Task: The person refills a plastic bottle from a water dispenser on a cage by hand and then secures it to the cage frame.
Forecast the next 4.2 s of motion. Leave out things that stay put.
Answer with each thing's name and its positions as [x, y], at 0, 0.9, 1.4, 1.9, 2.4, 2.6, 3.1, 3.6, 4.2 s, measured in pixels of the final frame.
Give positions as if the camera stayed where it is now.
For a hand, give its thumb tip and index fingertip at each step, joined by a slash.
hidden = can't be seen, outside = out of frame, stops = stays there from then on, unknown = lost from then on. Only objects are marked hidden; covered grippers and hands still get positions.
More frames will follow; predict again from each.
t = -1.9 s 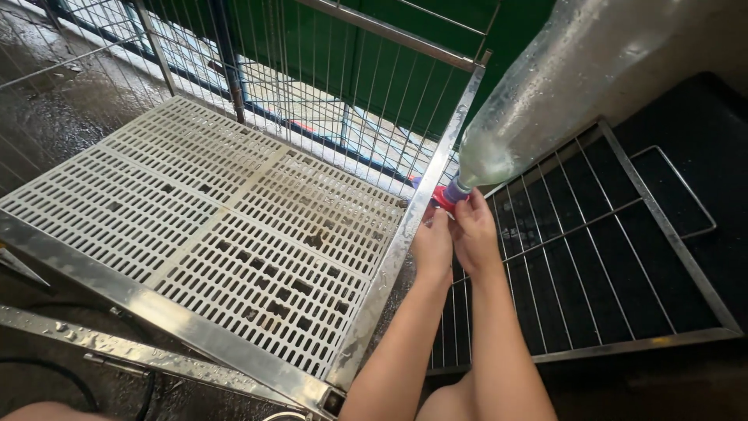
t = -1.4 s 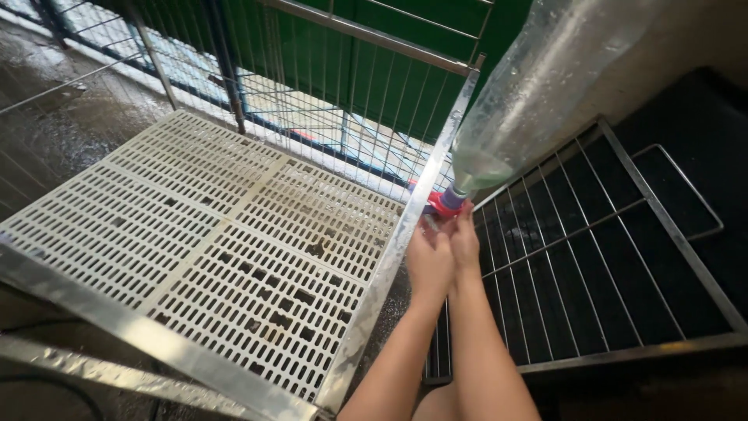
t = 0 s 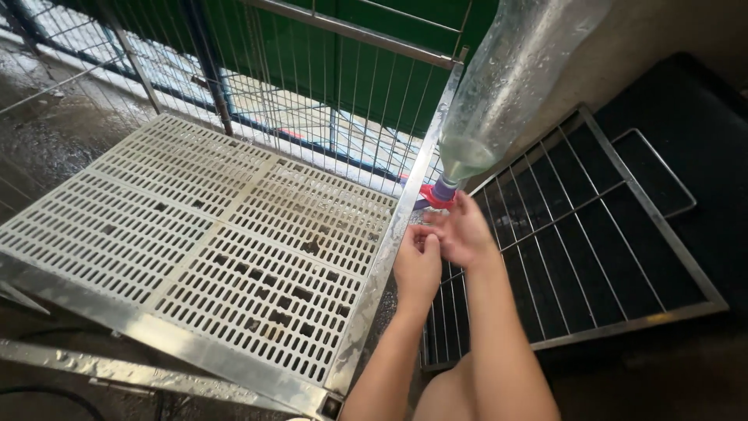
left hand: [433, 238]/[434, 233] [427, 238]/[429, 237] [435, 242]/[425, 229] [426, 251]/[422, 243] [421, 256]/[421, 246] [438, 267]/[439, 255] [478, 205]/[470, 203] [407, 176]/[407, 183] [421, 175]/[415, 195]
right hand: [465, 192]/[441, 194] [453, 186]/[438, 185] [459, 188]/[434, 198] [430, 182]/[442, 180] [432, 180]/[441, 180] [432, 180]/[441, 180] [429, 182]/[437, 177] stops

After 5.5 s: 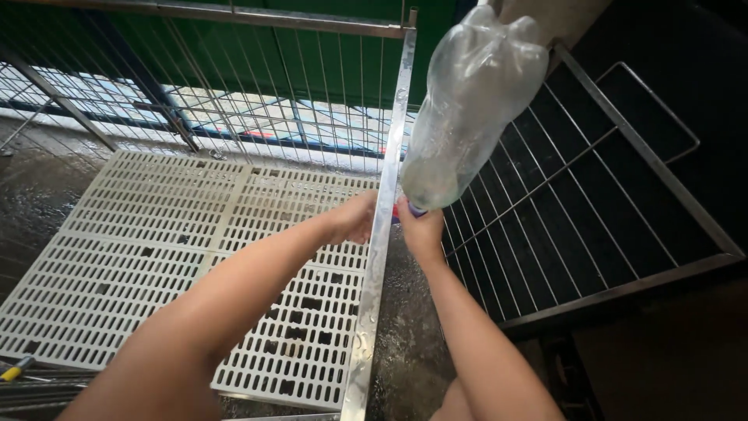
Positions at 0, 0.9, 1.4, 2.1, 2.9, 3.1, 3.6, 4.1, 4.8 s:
clear plastic bottle with purple and red nozzle: [465, 119] [454, 115] [454, 116] [456, 119] [447, 122] [457, 115] [450, 110] [456, 112] [400, 163]
left hand: [379, 192]/[385, 220] [383, 204]/[386, 214] [380, 201]/[382, 206] [394, 208]/[383, 204] [382, 213]/[374, 197] [373, 215]/[370, 212] [386, 209]/[386, 219] [366, 213]/[363, 221] [316, 350]/[302, 351]
right hand: [401, 199]/[407, 195] [403, 223]/[411, 204] [398, 221]/[412, 209] [393, 207]/[407, 207] [401, 227]/[414, 193] [407, 218]/[415, 200] [406, 208]/[414, 202] [406, 208]/[417, 201] [419, 372]/[423, 347]

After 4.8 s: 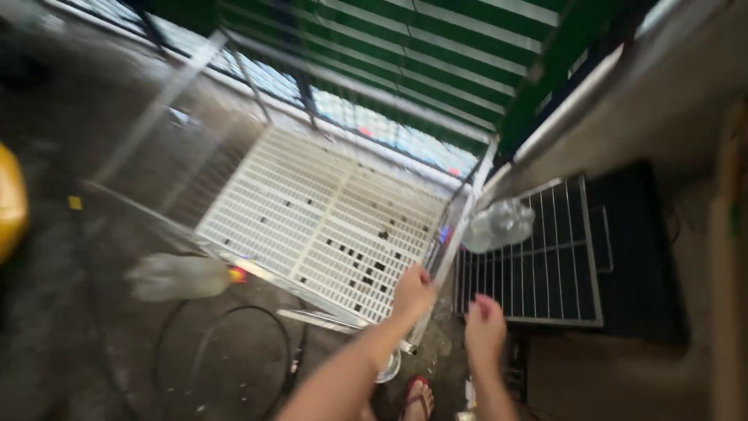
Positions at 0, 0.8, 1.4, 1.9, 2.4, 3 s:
clear plastic bottle with yellow and red nozzle: [181, 278] [181, 278] [235, 350] [234, 370] [228, 327] [236, 326]
left hand: [431, 283]/[424, 282] [201, 361]/[205, 351] [168, 338]/[208, 334] [188, 290]/[221, 288] [187, 265]/[219, 262] [208, 264]/[236, 262]
right hand: [472, 304]/[475, 296] [219, 349]/[218, 344] [277, 269]/[280, 267] [288, 289]/[288, 283] [296, 287]/[294, 279] [286, 266]/[286, 264]

